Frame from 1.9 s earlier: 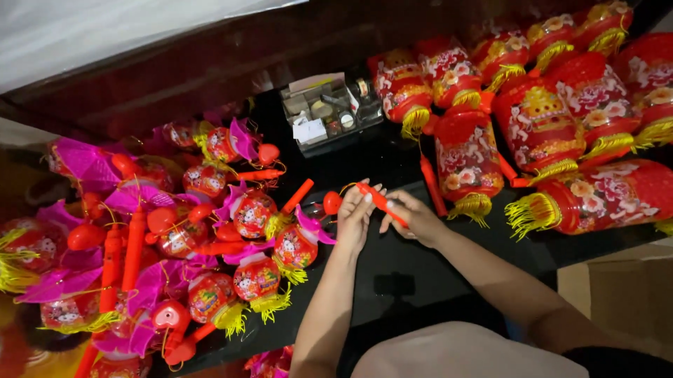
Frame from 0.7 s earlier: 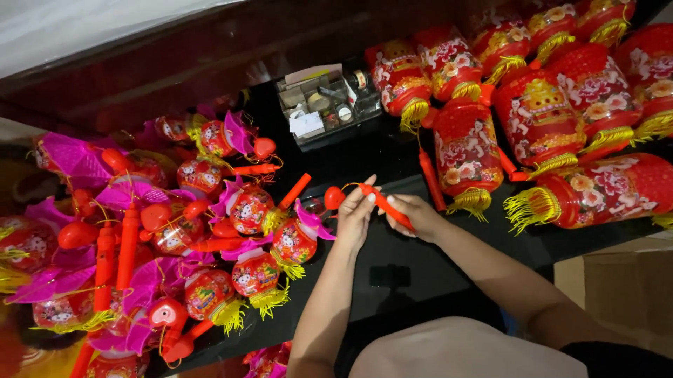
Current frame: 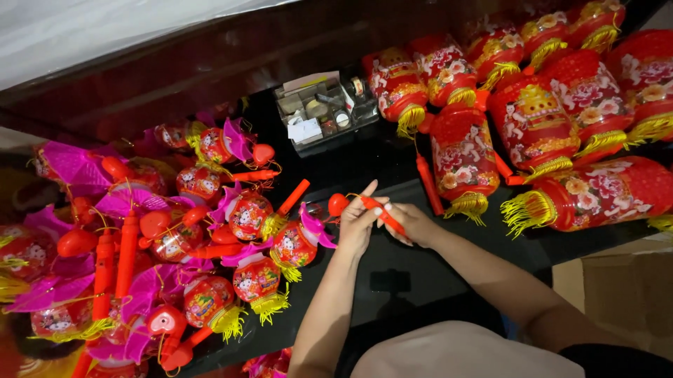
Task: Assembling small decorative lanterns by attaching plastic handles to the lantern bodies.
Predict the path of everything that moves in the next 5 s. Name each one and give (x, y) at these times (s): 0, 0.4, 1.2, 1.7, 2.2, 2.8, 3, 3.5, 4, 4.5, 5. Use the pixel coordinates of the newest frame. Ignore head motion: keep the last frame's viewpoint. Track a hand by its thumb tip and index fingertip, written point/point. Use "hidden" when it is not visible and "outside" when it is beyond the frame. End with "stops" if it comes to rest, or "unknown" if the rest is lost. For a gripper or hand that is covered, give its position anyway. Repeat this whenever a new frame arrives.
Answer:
small round red lantern with magenta top: (293, 245) (293, 245) (301, 234) (318, 225) (333, 216) (369, 228) (368, 231) (365, 229) (363, 221) stops
red plastic lantern handle tube: (386, 217) (388, 218) (396, 216) (404, 207) (403, 201) (401, 212) stops
left hand: (383, 209)/(376, 184) (378, 203)/(371, 199) (383, 207)/(380, 193) (408, 252)/(388, 213) (354, 219)/(322, 199) (357, 236)/(368, 215) (355, 237)/(368, 216) (353, 240)/(366, 213) (350, 227)/(364, 212) (351, 226)/(365, 206) (347, 227)/(358, 207)
right hand: (384, 202)/(389, 232) (381, 214)/(375, 210) (389, 206)/(395, 222) (398, 192)/(390, 201) (400, 185)/(402, 215) (398, 192)/(394, 222) (400, 193)/(396, 218) (396, 195)/(389, 206) (392, 191)/(390, 209) (393, 195)/(384, 205) (390, 193)/(383, 200)

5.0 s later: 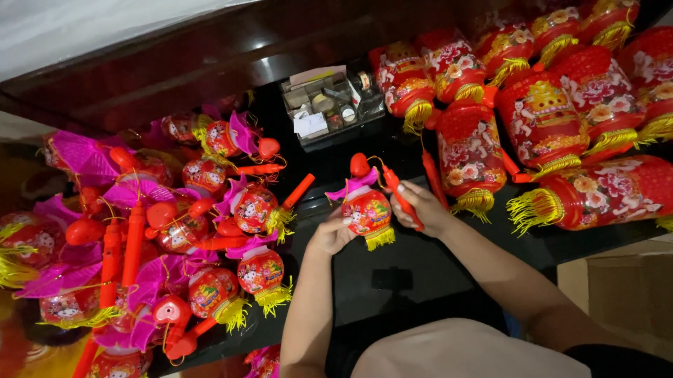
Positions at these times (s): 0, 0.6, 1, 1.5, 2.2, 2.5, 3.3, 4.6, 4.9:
small round red lantern with magenta top: (366, 211) (365, 210) (369, 216) (379, 246) (343, 231) (328, 233) (298, 231) stops
red plastic lantern handle tube: (405, 201) (407, 198) (407, 214) (410, 219) (404, 214) (400, 216) (408, 217) (389, 200) (386, 199)
left hand: (352, 220)/(364, 201) (349, 219)/(361, 197) (370, 232)/(364, 210) (374, 271)/(377, 259) (350, 240)/(331, 227) (341, 245)/(316, 229) (378, 194)/(385, 188) (370, 194)/(370, 182) (368, 195)/(367, 184)
right hand: (396, 187)/(389, 194) (399, 183)/(400, 197) (396, 207)/(393, 201) (424, 249)/(402, 241) (398, 198)/(385, 202) (393, 203)/(382, 200) (394, 203)/(384, 207) (393, 208)/(391, 208) (399, 201)/(406, 218)

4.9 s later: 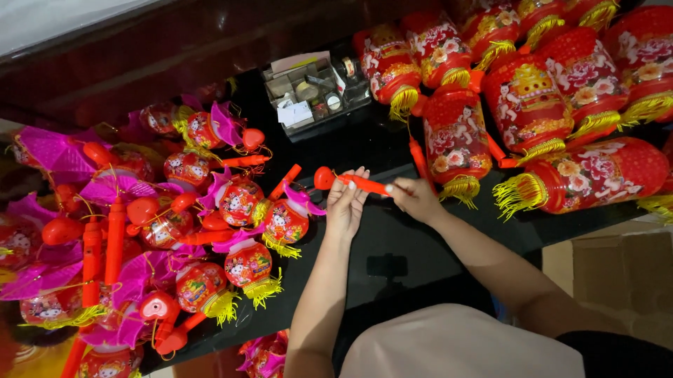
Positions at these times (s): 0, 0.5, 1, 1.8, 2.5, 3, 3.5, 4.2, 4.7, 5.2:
red plastic lantern handle tube: (373, 187) (380, 187) (379, 190) (379, 187) (360, 224) (371, 166) (369, 186) (376, 174) (378, 180) (381, 194)
pair of blue and white batteries: hidden hidden hidden hidden (348, 192) (359, 204) (360, 191) hidden hidden (377, 170)
left hand: (354, 183)/(353, 172) (352, 182)/(351, 174) (349, 180)/(349, 172) (347, 176)/(358, 166) (335, 174)/(353, 172) (350, 172)/(373, 183) (339, 175)/(360, 175) (346, 173)/(351, 169) (350, 173)/(353, 169) (345, 174)/(351, 167)
right hand: (386, 188)/(393, 205) (383, 198)/(386, 181) (381, 205)/(386, 183) (383, 194)/(384, 184) (369, 230)/(358, 234) (369, 156)/(369, 153) (356, 199)/(356, 178) (375, 178)/(375, 157) (373, 182)/(369, 165) (376, 196)/(378, 197)

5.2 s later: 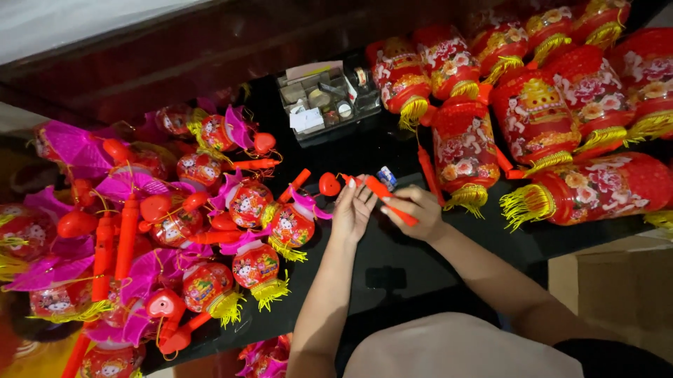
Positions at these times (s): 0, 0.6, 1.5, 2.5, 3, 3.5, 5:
red plastic lantern handle tube: (391, 201) (384, 204) (383, 200) (382, 197) (380, 193) (377, 192) (384, 197)
left hand: (355, 180)/(361, 174) (355, 184)/(361, 176) (357, 183)/(359, 173) (358, 186)/(358, 175) (360, 185)/(359, 174) (362, 186)/(361, 172) (377, 193)/(375, 174)

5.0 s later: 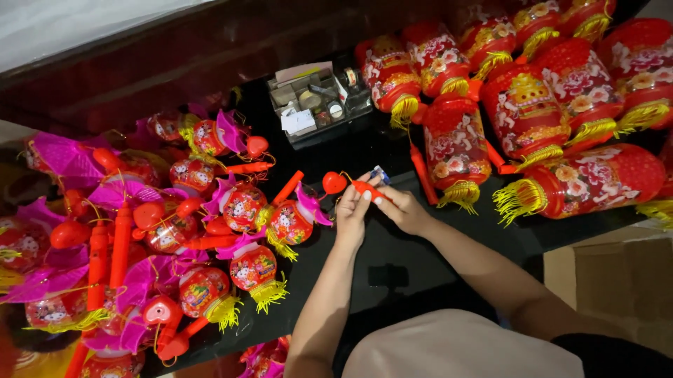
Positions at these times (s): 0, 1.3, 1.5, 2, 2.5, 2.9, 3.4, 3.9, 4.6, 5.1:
small round red lantern with magenta top: (290, 222) (332, 212) (352, 215) (343, 214) (345, 212) (351, 215) (350, 217) (361, 231) (337, 263) (234, 374)
red plastic lantern handle tube: (376, 195) (389, 193) (389, 191) (390, 193) (392, 204) (389, 216) (386, 209) (382, 201) (362, 251) (252, 342)
left hand: (368, 192)/(367, 173) (312, 206)/(325, 194) (332, 214)/(345, 208) (323, 224)/(337, 210) (328, 229)/(341, 202) (337, 229)/(350, 202) (357, 241)/(353, 204) (366, 261)/(358, 228) (329, 277)/(318, 250) outside
right hand: (375, 200)/(370, 199) (386, 185)/(372, 191) (389, 183)/(375, 183) (388, 180)/(377, 186) (383, 187)/(374, 198) (382, 197)/(373, 199) (383, 202)/(378, 200) (397, 227)/(382, 223) (357, 238)/(346, 238) (238, 341)/(232, 331)

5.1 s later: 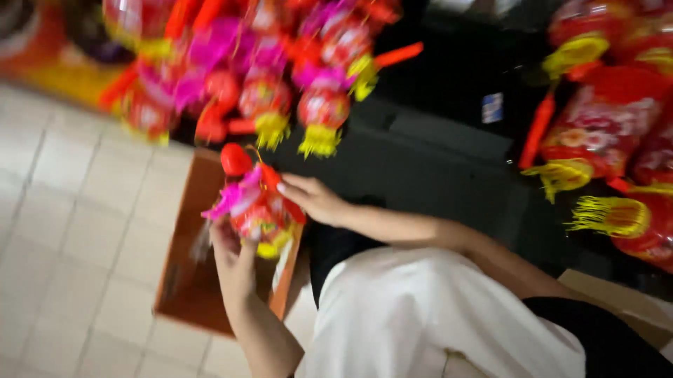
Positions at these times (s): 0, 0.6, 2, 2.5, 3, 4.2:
small round red lantern with magenta top: (259, 213) (266, 227) stops
red plastic lantern handle tube: (285, 195) (292, 224) stops
small round red lantern with magenta top and handle: (345, 42) (345, 42) outside (489, 91) (454, 124) (440, 162)
left hand: (257, 230)/(230, 208) (261, 198)/(228, 194) (393, 72)/(336, 62) (433, 139)/(431, 67) (475, 106)/(497, 88) (414, 112)/(465, 92)
right hand: (273, 188)/(267, 178) (285, 201)/(273, 192) (441, 28)/outside (526, 102)/(503, 67) (481, 141)/(506, 92) (526, 81)/(520, 55)

